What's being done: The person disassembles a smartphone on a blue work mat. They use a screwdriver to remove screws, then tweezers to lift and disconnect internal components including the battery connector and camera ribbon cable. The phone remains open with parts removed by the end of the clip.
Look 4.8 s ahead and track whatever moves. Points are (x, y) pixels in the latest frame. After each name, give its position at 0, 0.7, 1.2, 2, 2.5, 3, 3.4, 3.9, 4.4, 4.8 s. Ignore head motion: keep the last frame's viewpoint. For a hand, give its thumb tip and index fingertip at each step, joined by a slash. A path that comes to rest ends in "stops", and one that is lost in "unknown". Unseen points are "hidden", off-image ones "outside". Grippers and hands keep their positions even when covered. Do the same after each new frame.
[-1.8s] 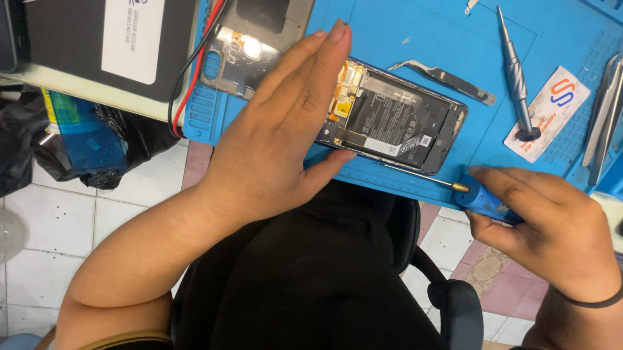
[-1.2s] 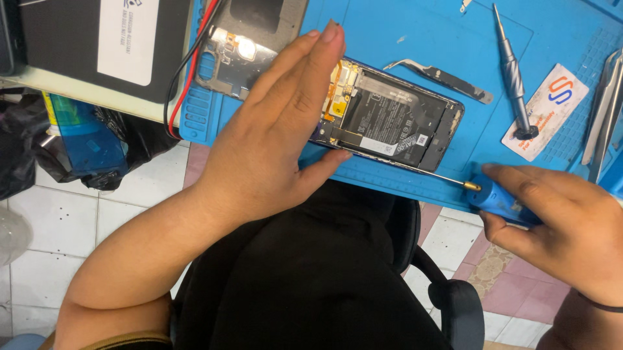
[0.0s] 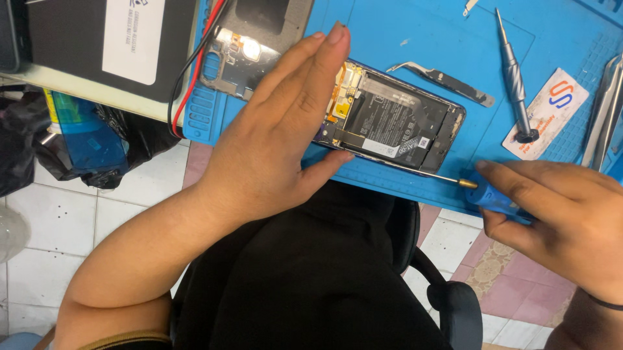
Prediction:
blue rotary tool with thin metal rod: (487, 193) (471, 194) (463, 193) (459, 195) (455, 195) (453, 194) (451, 195) (449, 194) (443, 199) (442, 199)
left hand: (353, 156)/(329, 44) (350, 155)/(336, 43) (352, 157)/(341, 42) (353, 156)/(339, 48) (355, 154)/(344, 43) (356, 157)/(343, 42) (357, 157)/(341, 48) (340, 152)/(342, 43) (342, 150)/(337, 52) (340, 150)/(349, 46)
right hand: (489, 201)/(484, 164) (467, 210)/(465, 166) (455, 208)/(462, 169) (448, 210)/(457, 170) (446, 210)/(454, 169) (444, 207)/(452, 167) (442, 209)/(448, 167) (440, 210)/(448, 168) (435, 215)/(445, 172) (436, 214)/(444, 173)

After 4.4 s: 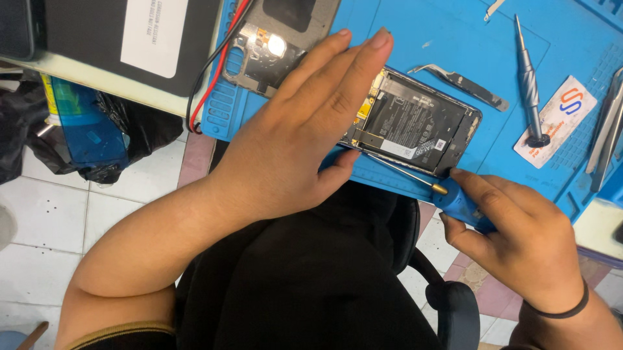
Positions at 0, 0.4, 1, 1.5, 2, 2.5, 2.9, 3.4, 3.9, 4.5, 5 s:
blue rotary tool with thin metal rod: (456, 201) (455, 201) (452, 202) (449, 202) (448, 203) (437, 202) (438, 199) (433, 200) (440, 198) (440, 198) (436, 194)
left hand: (360, 150)/(372, 51) (357, 150)/(384, 46) (361, 152)/(374, 54) (362, 152)/(383, 49) (335, 142)/(385, 49) (329, 142)/(389, 48) (330, 139)/(389, 49) (321, 138)/(390, 55) (323, 137)/(391, 50) (319, 147)/(381, 46) (320, 142)/(387, 51)
right hand: (446, 217)/(459, 175) (448, 215)/(458, 175) (444, 218)/(457, 177) (442, 215)/(453, 175) (439, 216)/(453, 177) (431, 219)/(441, 176) (432, 216)/(442, 172) (425, 217)/(437, 169) (432, 216)/(442, 170) (431, 213)/(442, 169) (431, 211)/(436, 162)

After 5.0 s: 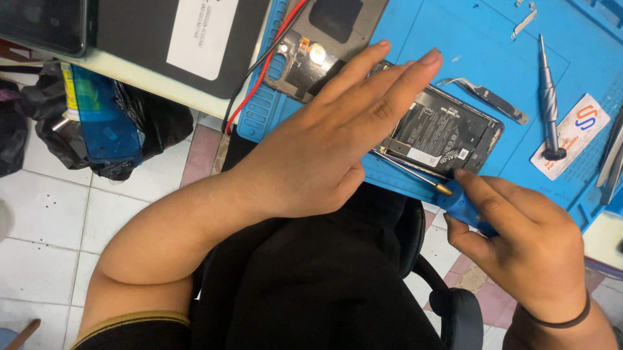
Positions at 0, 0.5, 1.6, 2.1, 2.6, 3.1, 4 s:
blue rotary tool with thin metal rod: (458, 202) (447, 199) (446, 201) (433, 200) (435, 203) (368, 261) (356, 266)
left hand: (350, 148)/(433, 65) (351, 148)/(432, 59) (351, 150)/(426, 73) (347, 157)/(344, 72) (358, 165)/(351, 69) (307, 254)/(300, 247) (275, 277)/(267, 275)
right hand: (451, 218)/(460, 171) (443, 219)/(451, 170) (432, 217)/(451, 170) (427, 219)/(444, 169) (425, 222)/(445, 174) (352, 278)/(352, 248) (343, 277)/(338, 256)

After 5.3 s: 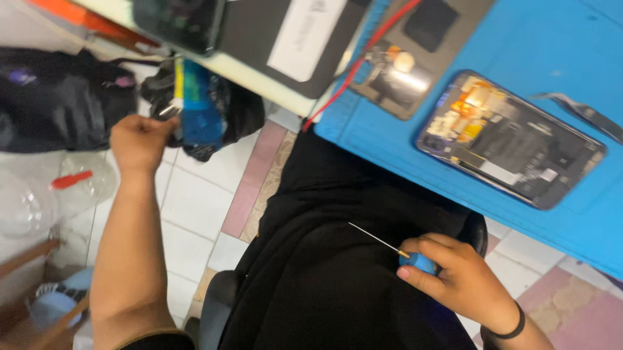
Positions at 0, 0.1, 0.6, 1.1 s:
blue rotary tool with thin metal rod: (417, 262) (428, 266) (495, 281) (451, 283)
left hand: (178, 114)/(165, 125) (174, 97)/(166, 113) (315, 211)/(311, 187) (473, 219)/(518, 166)
right hand: (400, 274)/(402, 251) (416, 284)/(415, 255) (473, 303)/(475, 264) (437, 305)/(433, 270)

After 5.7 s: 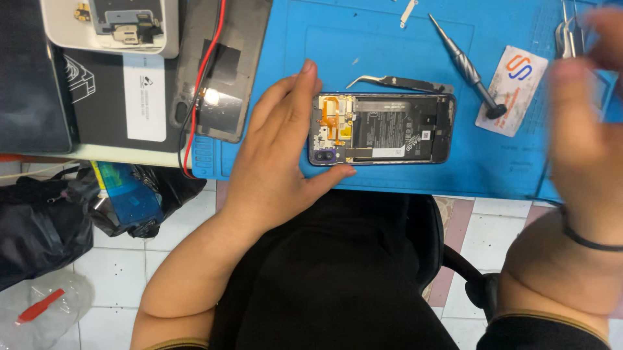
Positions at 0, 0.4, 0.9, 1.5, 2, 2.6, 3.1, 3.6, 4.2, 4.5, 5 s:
curved metal tweezers: (401, 83) (373, 75) (375, 142) (364, 155) (368, 150) (360, 148) (370, 148) (369, 159) (367, 158) (367, 156) (373, 160)
opened smartphone with exposed battery: (381, 129) (370, 129) (366, 124) (361, 124) (359, 120) (359, 112) (360, 116) (357, 115) (363, 116) stops
left hand: (351, 169)/(308, 62) (344, 169)/(307, 69) (354, 194)/(320, 75) (353, 184)/(318, 80) (346, 174)/(317, 83) (337, 166)/(312, 78) (341, 166)/(310, 79) (333, 164)/(313, 79) (337, 168)/(322, 81) stops
right hand: (514, 89)/(529, 56) (390, 83)/(390, 74) (402, 152)/(397, 140) (379, 170)/(385, 154) (380, 161)/(381, 147) (378, 158)/(374, 141) (385, 162)/(386, 144) (384, 176)/(385, 155) (381, 173)/(382, 154) (381, 168)/(380, 150) (384, 169)/(388, 154)

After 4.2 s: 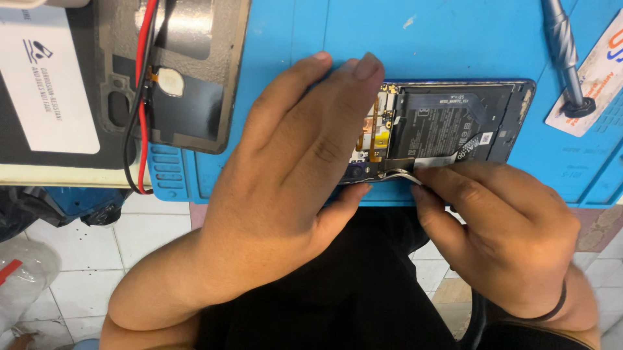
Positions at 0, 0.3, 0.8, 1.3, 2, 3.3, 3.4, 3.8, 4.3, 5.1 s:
curved metal tweezers: (409, 176) (411, 175) (420, 182) (406, 177) (408, 172) (404, 166) stops
left hand: (366, 188)/(375, 77) (369, 184)/(377, 73) (363, 186)/(375, 73) (363, 182)/(374, 72) (367, 182)/(374, 71) (365, 190)/(374, 74) (364, 190)/(376, 74) (362, 190)/(376, 75) (369, 192)/(376, 78) (361, 195)/(381, 106)
right hand: (418, 188)/(427, 168) (420, 182)/(425, 163) (424, 184)/(437, 170) (423, 185)/(426, 176) (420, 189)/(425, 163) (424, 177)/(420, 155) (424, 174)/(422, 153) (426, 173)/(419, 151) (419, 175)/(423, 156) (423, 174)/(421, 149)

